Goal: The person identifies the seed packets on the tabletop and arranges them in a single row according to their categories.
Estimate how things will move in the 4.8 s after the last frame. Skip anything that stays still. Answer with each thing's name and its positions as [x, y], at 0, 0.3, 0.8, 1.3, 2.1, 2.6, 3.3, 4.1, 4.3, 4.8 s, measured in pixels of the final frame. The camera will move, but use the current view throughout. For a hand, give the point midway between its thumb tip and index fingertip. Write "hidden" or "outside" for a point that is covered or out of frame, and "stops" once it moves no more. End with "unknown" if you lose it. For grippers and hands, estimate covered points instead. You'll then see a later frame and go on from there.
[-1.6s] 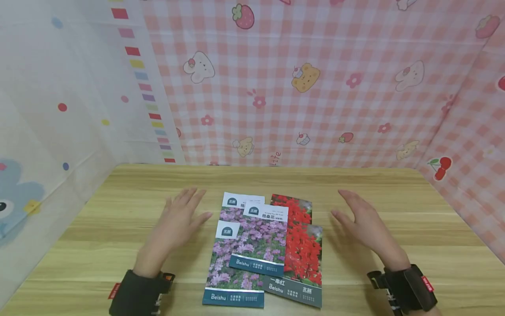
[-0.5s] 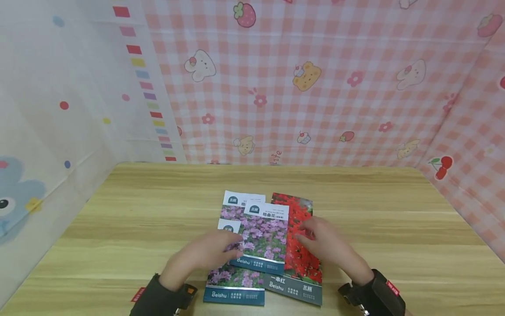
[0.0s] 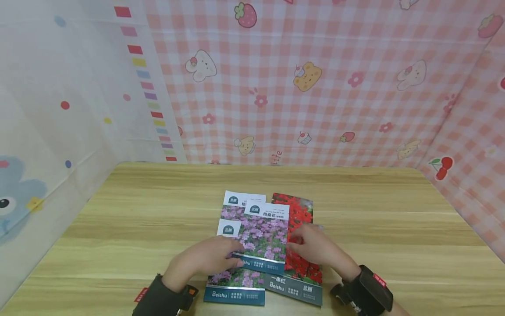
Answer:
purple flower seed packet: [261, 237] [262, 236] [263, 234] [261, 231] [261, 222] [257, 216] [254, 213] [234, 211] [227, 213] [198, 214]
left hand: [245, 256] [244, 257] [245, 258] [245, 257] [240, 233] [232, 214] [230, 208] [214, 202] [206, 203] [180, 207]
right hand: [284, 243] [282, 243] [281, 237] [278, 234] [284, 227] [280, 224] [276, 223] [257, 225] [251, 229] [239, 236]

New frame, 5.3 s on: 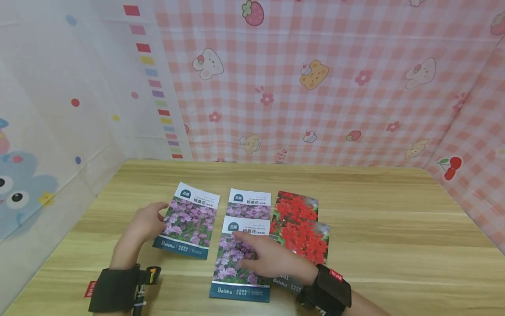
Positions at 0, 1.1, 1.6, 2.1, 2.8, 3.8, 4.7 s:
purple flower seed packet: [189, 220] hidden hidden [171, 228] stops
right hand: [234, 244] [210, 271] [214, 272] [217, 266] [246, 235] [262, 246] [261, 250]

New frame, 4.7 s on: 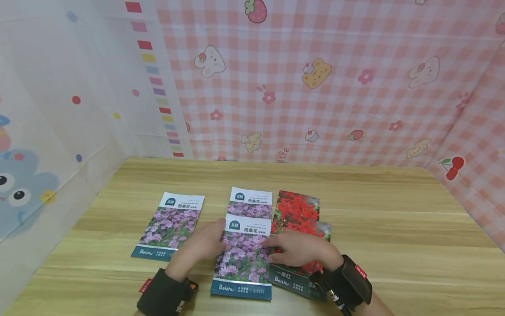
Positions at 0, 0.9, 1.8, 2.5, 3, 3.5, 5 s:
purple flower seed packet: [244, 255] [246, 254] [246, 247] [247, 227] [250, 226] [253, 218] [222, 219]
purple flower seed packet: [249, 214] [249, 214] [249, 214] hidden hidden hidden [261, 218]
left hand: [227, 234] [227, 227] [228, 222] [225, 209] [229, 212] [230, 215] [204, 214]
right hand: [262, 249] [263, 249] [268, 235] [269, 233] unknown

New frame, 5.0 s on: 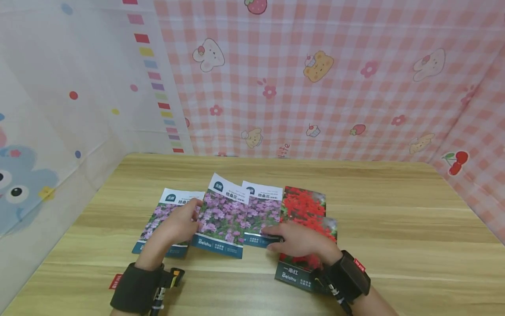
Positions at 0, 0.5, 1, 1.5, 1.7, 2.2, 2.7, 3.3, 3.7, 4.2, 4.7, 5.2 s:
purple flower seed packet: [223, 216] [219, 219] [221, 222] [222, 225] stops
purple flower seed packet: [261, 215] [267, 214] [274, 215] stops
red flower seed packet: [308, 253] [320, 253] [326, 254] stops
red flower seed packet: [304, 215] [313, 215] [318, 215] stops
left hand: [204, 211] [200, 215] [200, 218] [198, 225] [197, 225] [210, 218] [225, 231] [224, 233] [225, 230] [237, 227] [260, 245] [262, 257]
right hand: [262, 236] [273, 235] [281, 234] [274, 231] [263, 236] [244, 259] [242, 268] unknown

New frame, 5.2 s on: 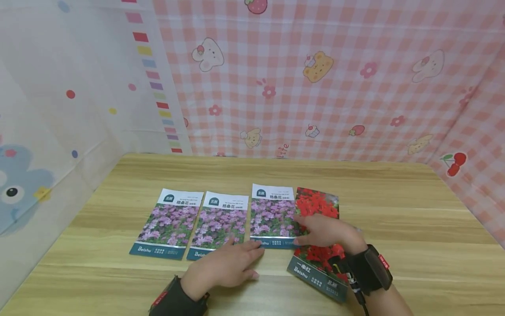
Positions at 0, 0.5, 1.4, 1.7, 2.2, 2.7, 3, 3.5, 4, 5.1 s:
purple flower seed packet: [274, 216] [274, 216] [274, 216] [274, 218] [273, 221] [272, 226] stops
red flower seed packet: [326, 255] [334, 248] [348, 245] stops
red flower seed packet: [317, 217] [323, 215] [332, 212] stops
right hand: [290, 226] [299, 221] [309, 216] [306, 212] [289, 218] [284, 224] [284, 227] [283, 228] [284, 223] [326, 217]

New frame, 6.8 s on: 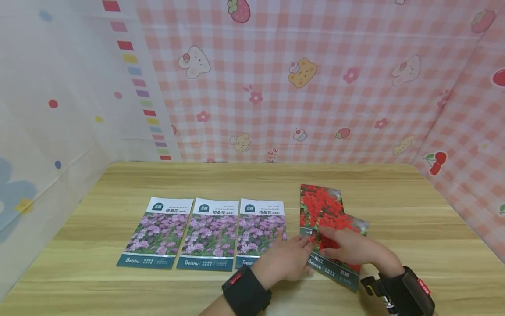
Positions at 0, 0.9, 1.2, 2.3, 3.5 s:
red flower seed packet: [338, 250] [337, 249] [343, 246] [365, 235] [389, 235]
red flower seed packet: [322, 214] [321, 215] [320, 214] [318, 217] [317, 227]
left hand: [310, 254] [309, 257] [310, 256] [309, 262] [307, 276]
right hand: [314, 238] [354, 230] unknown

